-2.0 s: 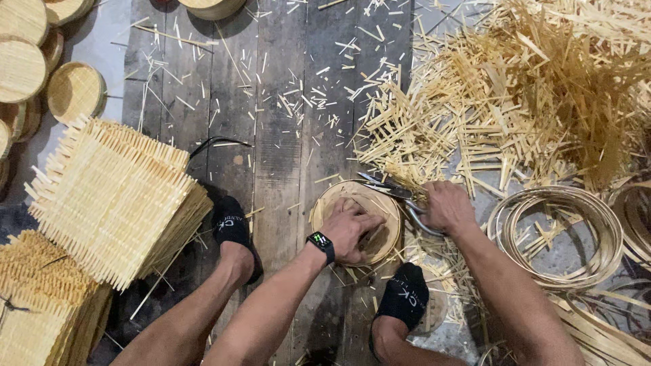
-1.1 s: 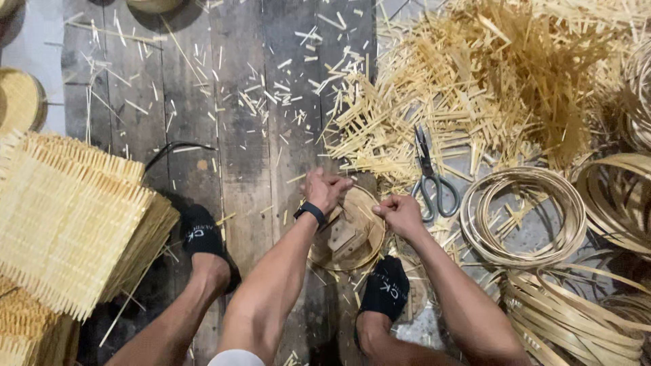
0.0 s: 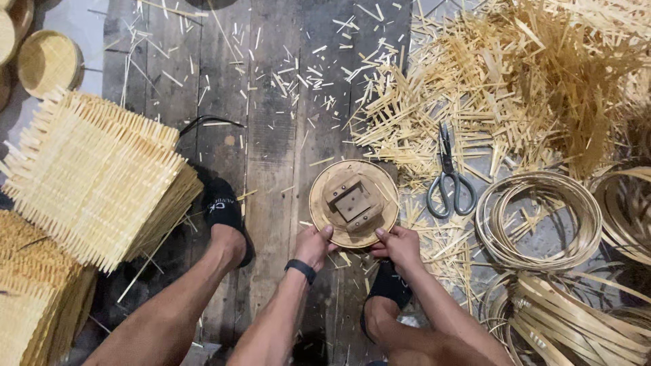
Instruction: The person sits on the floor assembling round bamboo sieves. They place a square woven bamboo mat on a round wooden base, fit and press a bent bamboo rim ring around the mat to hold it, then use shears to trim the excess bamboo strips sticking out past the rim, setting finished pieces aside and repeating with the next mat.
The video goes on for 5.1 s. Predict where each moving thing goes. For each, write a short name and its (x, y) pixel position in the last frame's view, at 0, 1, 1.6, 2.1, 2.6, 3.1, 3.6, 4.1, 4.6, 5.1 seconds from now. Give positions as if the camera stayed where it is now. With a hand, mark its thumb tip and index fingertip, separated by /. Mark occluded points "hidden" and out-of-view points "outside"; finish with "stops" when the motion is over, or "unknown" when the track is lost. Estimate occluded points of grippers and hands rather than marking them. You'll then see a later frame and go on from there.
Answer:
round wooden base with handle: (354, 203) (358, 196) (412, 217) (345, 210) (314, 202) (314, 202) hidden hidden hidden hidden
round bamboo sieve: (354, 203) (349, 184) (308, 85) outside stops
square woven bamboo mat: (92, 178) (92, 178) (92, 178) (92, 178) (90, 170) (64, 134) (322, 200) (347, 193) (334, 198) (349, 195)
bamboo rim ring: hidden hidden hidden hidden hidden hidden hidden hidden (543, 231) (568, 270)
left hand: (330, 227)/(336, 225) (324, 188)/(326, 180) (283, 133)/(287, 130) (305, 181)/(310, 184) (170, 174)/(132, 142) (112, 162)/(115, 157) (287, 215)/(266, 194) (302, 197)/(298, 196) (292, 199)/(269, 184) (420, 199)/(414, 166)
right hand: (377, 230)/(374, 232) (364, 204)/(373, 194) (442, 227)/(429, 213) (397, 189)/(373, 193) (465, 120)/(464, 102) (406, 197)/(400, 196) (357, 201)/(359, 193) (386, 195)/(390, 190) (580, 238)/(612, 243) (590, 207)/(583, 205)

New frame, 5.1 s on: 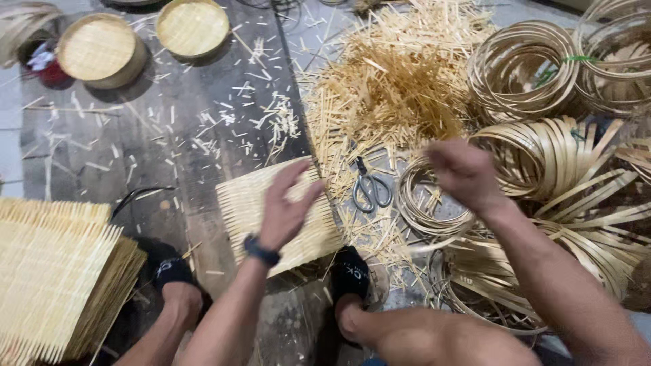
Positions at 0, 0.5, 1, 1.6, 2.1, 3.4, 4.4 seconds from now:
bamboo rim ring: (437, 203) (307, 197) (281, 204) (283, 215) (288, 214) (292, 226) (269, 218)
left hand: (320, 187)/(310, 166) (232, 167)/(239, 182) (234, 207)/(230, 205) (244, 227)/(238, 224) (248, 226)/(242, 224) (272, 186)/(273, 189) (290, 233)/(251, 206)
right hand: (430, 155)/(426, 156) (343, 122)/(338, 146) (316, 185)/(317, 174) (317, 195)/(318, 188) (321, 197)/(326, 191) (292, 185)/(292, 188) (362, 199)/(375, 184)

